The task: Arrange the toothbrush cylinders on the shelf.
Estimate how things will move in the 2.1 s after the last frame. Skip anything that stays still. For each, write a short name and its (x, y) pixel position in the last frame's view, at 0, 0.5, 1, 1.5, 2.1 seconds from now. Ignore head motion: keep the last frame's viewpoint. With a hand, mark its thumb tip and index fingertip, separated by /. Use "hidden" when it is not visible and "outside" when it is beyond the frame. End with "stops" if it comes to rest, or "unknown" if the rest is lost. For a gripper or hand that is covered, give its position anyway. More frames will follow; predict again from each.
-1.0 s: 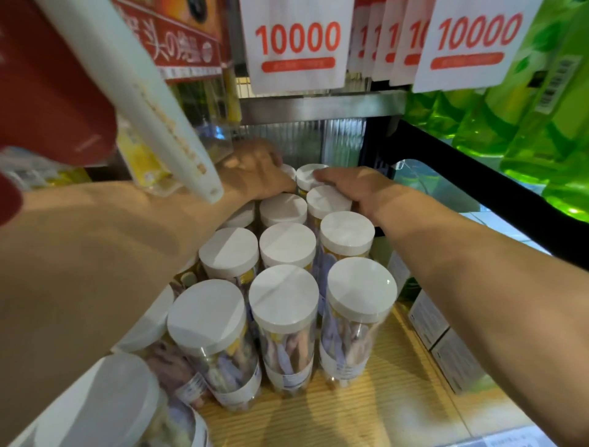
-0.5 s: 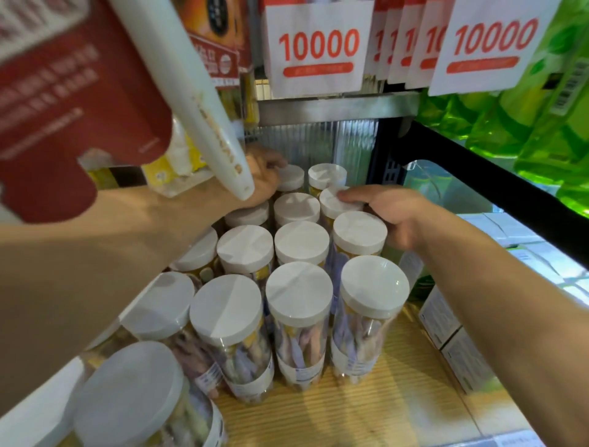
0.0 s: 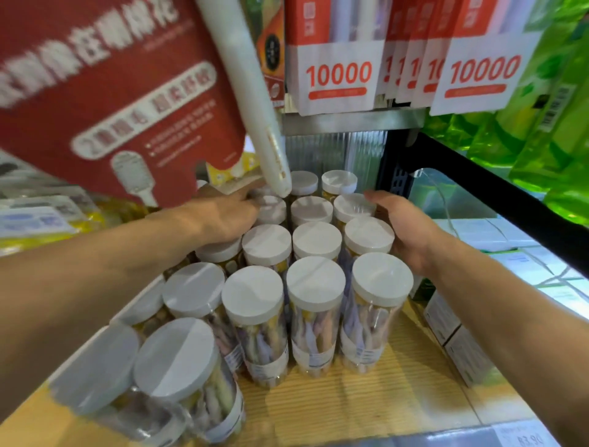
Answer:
left hand: (269, 195)/(273, 186) (158, 233)/(175, 205) (179, 324)/(203, 272) (184, 291)/(205, 275) (225, 239)/(232, 227)
right hand: (363, 193)/(349, 206) (392, 215)/(357, 232) (400, 213)/(359, 235) (396, 220)/(388, 238) (260, 229)/(276, 211)

